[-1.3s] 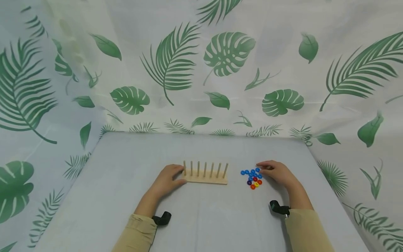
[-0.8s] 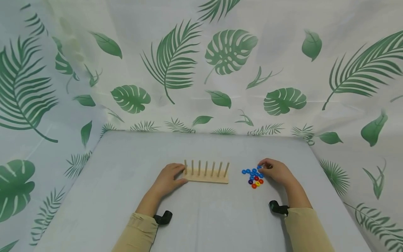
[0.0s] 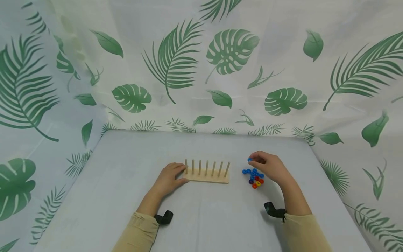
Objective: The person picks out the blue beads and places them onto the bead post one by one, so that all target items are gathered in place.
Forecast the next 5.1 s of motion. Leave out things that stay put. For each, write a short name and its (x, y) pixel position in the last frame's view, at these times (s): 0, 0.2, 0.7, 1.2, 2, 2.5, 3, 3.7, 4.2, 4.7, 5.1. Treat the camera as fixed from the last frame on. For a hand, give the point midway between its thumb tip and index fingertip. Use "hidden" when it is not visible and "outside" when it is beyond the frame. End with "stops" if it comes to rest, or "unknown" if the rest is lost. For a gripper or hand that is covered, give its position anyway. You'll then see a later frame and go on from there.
blue bead: (249, 160) (242, 160) (230, 161) (228, 165) (226, 172) stops
right hand: (255, 161) (247, 161) (236, 162) (234, 165) (232, 173) (231, 174) (231, 174) (235, 170) (259, 163) (269, 168) (269, 172)

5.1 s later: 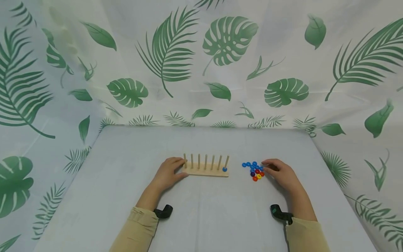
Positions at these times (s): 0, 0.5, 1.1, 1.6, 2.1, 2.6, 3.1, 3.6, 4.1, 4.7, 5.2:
blue bead: (261, 168) (262, 168) (262, 167) (263, 166) (261, 163) (254, 161) (242, 155) (229, 154) (226, 159) (225, 166) (225, 168)
right hand: (269, 165) (268, 167) (268, 167) (269, 166) (267, 163) (259, 161) (247, 155) (235, 154) (233, 159) (231, 166) (231, 167)

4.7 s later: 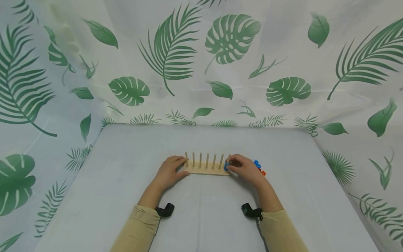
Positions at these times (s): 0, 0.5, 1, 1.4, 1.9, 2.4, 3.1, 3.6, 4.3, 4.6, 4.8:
right hand: (232, 165) (232, 166) (233, 167) (233, 165) (247, 155) (257, 154) (269, 158) (267, 163) stops

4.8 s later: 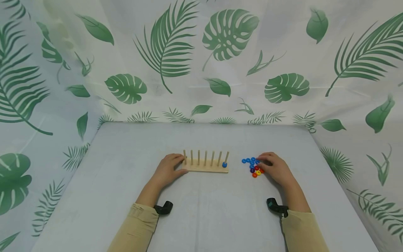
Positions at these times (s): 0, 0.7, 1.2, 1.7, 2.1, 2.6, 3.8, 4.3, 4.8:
blue bead: (258, 162) (259, 161) (259, 158) (257, 155) (251, 151) (241, 151) (227, 154) (225, 160) (225, 163)
right hand: (264, 161) (264, 160) (265, 159) (264, 155) (258, 152) (246, 152) (233, 155) (232, 161) (231, 163)

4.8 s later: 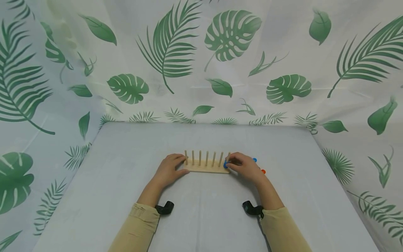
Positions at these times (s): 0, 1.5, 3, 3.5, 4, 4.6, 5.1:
right hand: (232, 163) (232, 164) (261, 151) (263, 156) (260, 159) stops

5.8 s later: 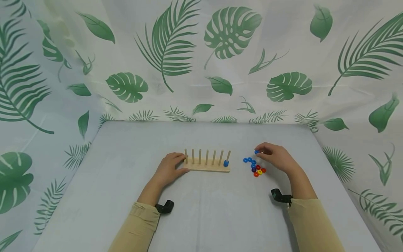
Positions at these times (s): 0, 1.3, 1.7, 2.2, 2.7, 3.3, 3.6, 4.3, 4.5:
blue bead: (257, 152) (233, 150) (230, 150) (228, 154) (227, 159) stops
right hand: (262, 153) (239, 150) (236, 151) (234, 155) (234, 160) (233, 161) (233, 160) (249, 152) (255, 151)

